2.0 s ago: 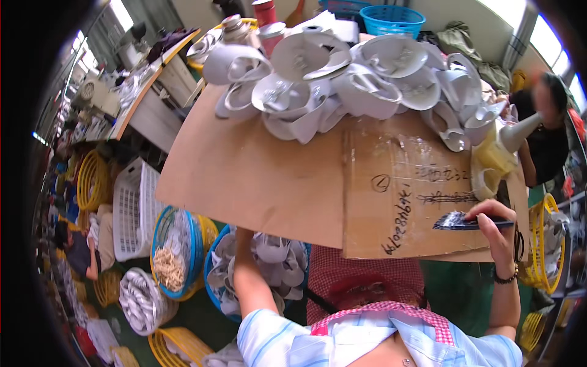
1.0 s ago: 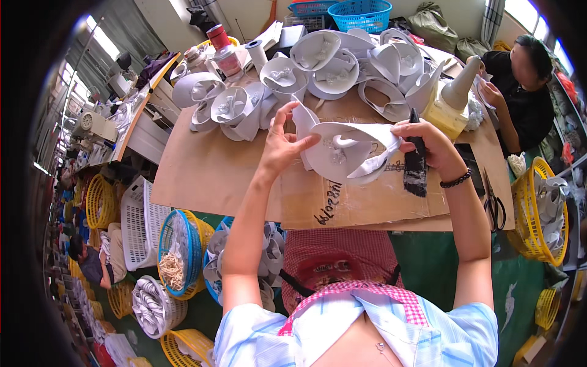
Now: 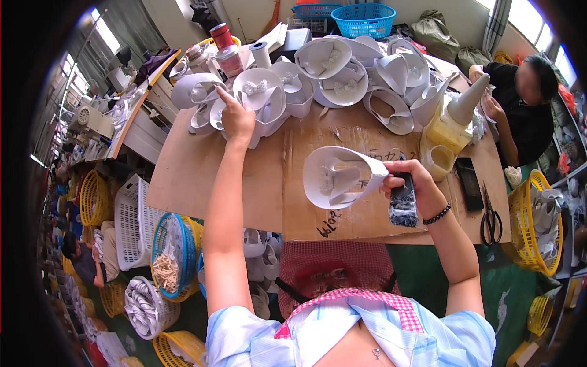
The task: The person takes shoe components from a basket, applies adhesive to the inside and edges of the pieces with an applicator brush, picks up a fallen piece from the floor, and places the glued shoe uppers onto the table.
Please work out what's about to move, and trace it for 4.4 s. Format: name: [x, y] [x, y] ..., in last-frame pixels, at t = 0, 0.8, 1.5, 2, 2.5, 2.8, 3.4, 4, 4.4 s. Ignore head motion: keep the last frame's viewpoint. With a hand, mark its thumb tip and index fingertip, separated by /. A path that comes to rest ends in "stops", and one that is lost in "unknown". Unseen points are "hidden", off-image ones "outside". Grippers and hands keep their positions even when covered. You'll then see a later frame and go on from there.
black glue brush: [402, 195] [400, 207] [422, 186] [408, 174] [396, 196] [401, 200] [417, 179] [411, 168] [418, 177]
white shoe upper: [343, 177] [347, 189] [358, 186] [372, 183] [380, 186] [382, 190] [379, 189] [376, 188] [380, 189]
left hand: [253, 100]/[223, 88] [317, 188]/[308, 185] [333, 193]/[336, 170] [358, 174]/[361, 166] [361, 188]/[378, 172] [363, 192]/[373, 182] [362, 195]/[366, 190] stops
right hand: [390, 162]/[387, 170] [394, 175]/[388, 179] [403, 172]/[394, 166] [383, 185]/[384, 183] [399, 193]/[395, 188] [401, 195]/[402, 193] [397, 199]/[399, 197] [390, 197]/[391, 192] [397, 199]/[397, 192]

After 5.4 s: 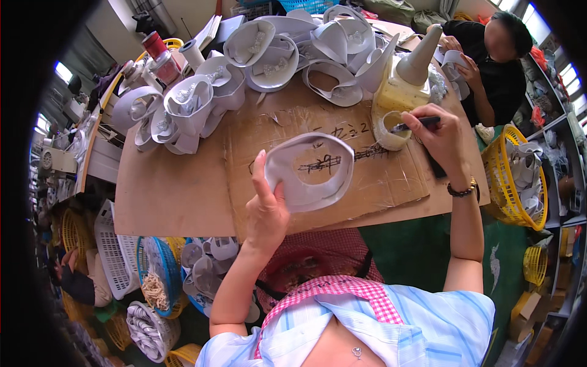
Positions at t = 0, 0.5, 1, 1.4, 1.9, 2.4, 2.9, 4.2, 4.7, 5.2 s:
black glue brush: [415, 124] [327, 166] [335, 183] [375, 171] [368, 174] [352, 178] [387, 165] [318, 162] [352, 157] [294, 156]
white shoe upper: [308, 172] [299, 183] [302, 179] [349, 170] [350, 175] [326, 169] [311, 174] [307, 168] [269, 173] [269, 177]
left hand: [280, 185]/[263, 156] [270, 200]/[262, 184] [274, 193]/[269, 173] [338, 140]/[349, 125] [337, 156]/[350, 139] [299, 147]/[314, 129] [275, 152]/[287, 130] [285, 134]/[292, 126] [228, 174]/[224, 160] [259, 184]/[257, 177]
right hand: [406, 121]/[408, 117] [342, 159]/[335, 161] [334, 183]/[334, 180] [369, 170]/[371, 163] [366, 179]/[371, 175] [348, 180]/[350, 177] [395, 153]/[390, 161] [313, 168]/[316, 158] [330, 163]/[346, 144] [301, 163]/[311, 158]

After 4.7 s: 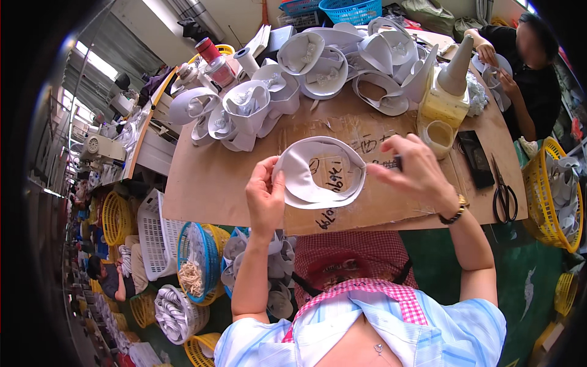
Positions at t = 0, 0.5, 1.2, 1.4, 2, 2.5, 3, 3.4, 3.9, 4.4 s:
black glue brush: [396, 162] [344, 160] [355, 156] [372, 153] [368, 162] [371, 165] [380, 164] [377, 166] [378, 171] [381, 173]
white shoe upper: [320, 172] [319, 178] [330, 178] [337, 174] [336, 187] [339, 187] [349, 189] [344, 187] [346, 195] [345, 201]
left hand: [282, 170]/[279, 158] [310, 182]/[309, 175] [339, 167]/[338, 169] [325, 166]/[325, 164] [351, 175]/[349, 175] [347, 177]/[348, 176] [350, 182]/[348, 179] [347, 176]/[346, 176] [347, 179]/[342, 168] [343, 183]/[345, 177]
right hand: [376, 166]/[391, 150] [350, 166]/[360, 163] [354, 171]/[364, 166] [366, 167]/[373, 163] [363, 177]/[368, 173] [362, 181]/[360, 174] [371, 185]/[371, 177] [366, 184]/[367, 178] [368, 185]/[364, 178] [371, 188]/[372, 183]

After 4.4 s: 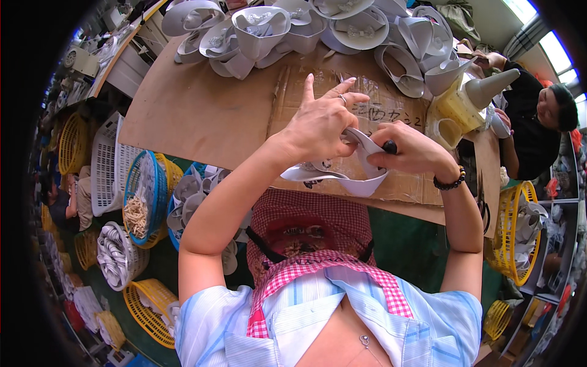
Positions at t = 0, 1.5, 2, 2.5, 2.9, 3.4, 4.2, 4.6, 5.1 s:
black glue brush: [390, 147] [414, 150] [431, 128] [429, 132] [367, 132] [361, 137] [412, 92] [424, 100] [408, 115]
white shoe upper: [341, 163] [371, 139] [339, 113] [319, 117] [311, 118] [308, 115] [327, 117] [305, 112] [143, 213]
left hand: [344, 144]/[348, 137] [284, 115]/[351, 126] [331, 146]/[329, 122] [309, 142]/[307, 119] [296, 139]/[297, 122] [287, 135]/[289, 119] [295, 145]/[306, 121] [264, 143]/[270, 121] [150, 233]/[145, 226]
right hand: [375, 159]/[375, 154] [402, 134]/[409, 121] [421, 115]/[426, 96] [440, 121]/[434, 128] [364, 133]/[371, 135] [364, 130]/[361, 135] [410, 76]/[408, 88] [445, 86]/[436, 84] [431, 95]/[420, 96]

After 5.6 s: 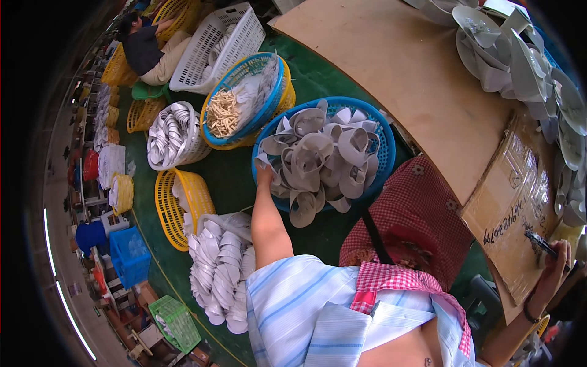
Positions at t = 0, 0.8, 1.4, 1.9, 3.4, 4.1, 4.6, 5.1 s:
black glue brush: [545, 246] [550, 250] [528, 226] [546, 262] [511, 238] [546, 247] [549, 271] [555, 269]
white shoe upper: [523, 64] [523, 64] [506, 187] [488, 175] [490, 184] [533, 230] [514, 211] [502, 155]
left hand: [267, 164]/[256, 161] [420, 99]/[412, 67] [507, 242]/[526, 220] [507, 168]/[504, 150] [477, 185]/[479, 171] [550, 232]/[557, 226] [517, 204]/[527, 195] [517, 184]/[519, 163]
right hand: [565, 248]/[558, 245] [555, 226]/[551, 235] [524, 225]/[531, 216] [544, 257]/[553, 243] [510, 236]/[509, 230] [544, 243]/[545, 236] [560, 270]/[551, 265] [561, 265]/[556, 265]

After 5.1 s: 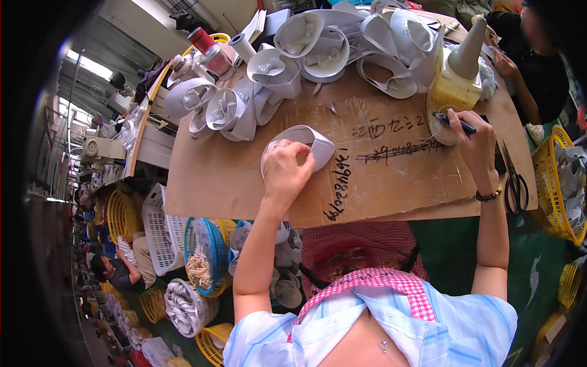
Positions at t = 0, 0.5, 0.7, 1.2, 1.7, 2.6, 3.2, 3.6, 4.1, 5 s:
black glue brush: [456, 124] [411, 146] [347, 170] [356, 171] [384, 148] [344, 173] [396, 128] [424, 142] [336, 190] [343, 188]
white shoe upper: [299, 151] [309, 163] [308, 172] [308, 181] [308, 181] [301, 181] [304, 181] [295, 181] [291, 191] [300, 182]
left hand: [316, 156]/[303, 143] [273, 174]/[276, 171] [274, 181]/[276, 178] [288, 205]/[284, 194] [314, 233]/[314, 229] [284, 199]/[275, 190] [259, 169]/[273, 168] [257, 186]/[266, 174] [264, 208]/[268, 194] [301, 222]/[302, 190]
right hand: [451, 113]/[456, 119] [419, 139]/[410, 144] [345, 171]/[342, 167] [352, 173]/[353, 171] [381, 146]/[382, 144] [343, 176]/[345, 174] [394, 118]/[396, 121] [433, 128]/[427, 138] [338, 183]/[339, 180] [347, 184]/[346, 186]

